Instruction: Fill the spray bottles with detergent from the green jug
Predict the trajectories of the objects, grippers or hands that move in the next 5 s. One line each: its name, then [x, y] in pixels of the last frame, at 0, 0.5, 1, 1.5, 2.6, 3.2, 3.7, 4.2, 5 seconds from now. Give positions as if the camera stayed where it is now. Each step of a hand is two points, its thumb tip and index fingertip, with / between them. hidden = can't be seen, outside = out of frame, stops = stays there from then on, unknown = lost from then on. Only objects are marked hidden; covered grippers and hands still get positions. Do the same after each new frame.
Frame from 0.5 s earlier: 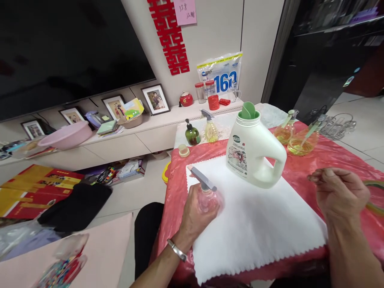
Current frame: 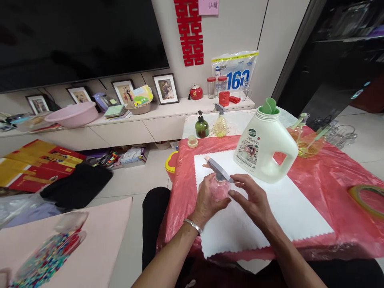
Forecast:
grey spray head with pink nozzle: [218, 170] [218, 169] [217, 173] [221, 182] [218, 124] [199, 160] stops
left hand: [229, 197]/[215, 175] [230, 192]/[220, 176] [230, 192]/[229, 183] unknown
right hand: [231, 190]/[231, 180] [216, 180]/[225, 165] [214, 183]/[218, 173] [216, 185]/[217, 175] [215, 133]/[217, 130] [201, 149]/[204, 147] unknown

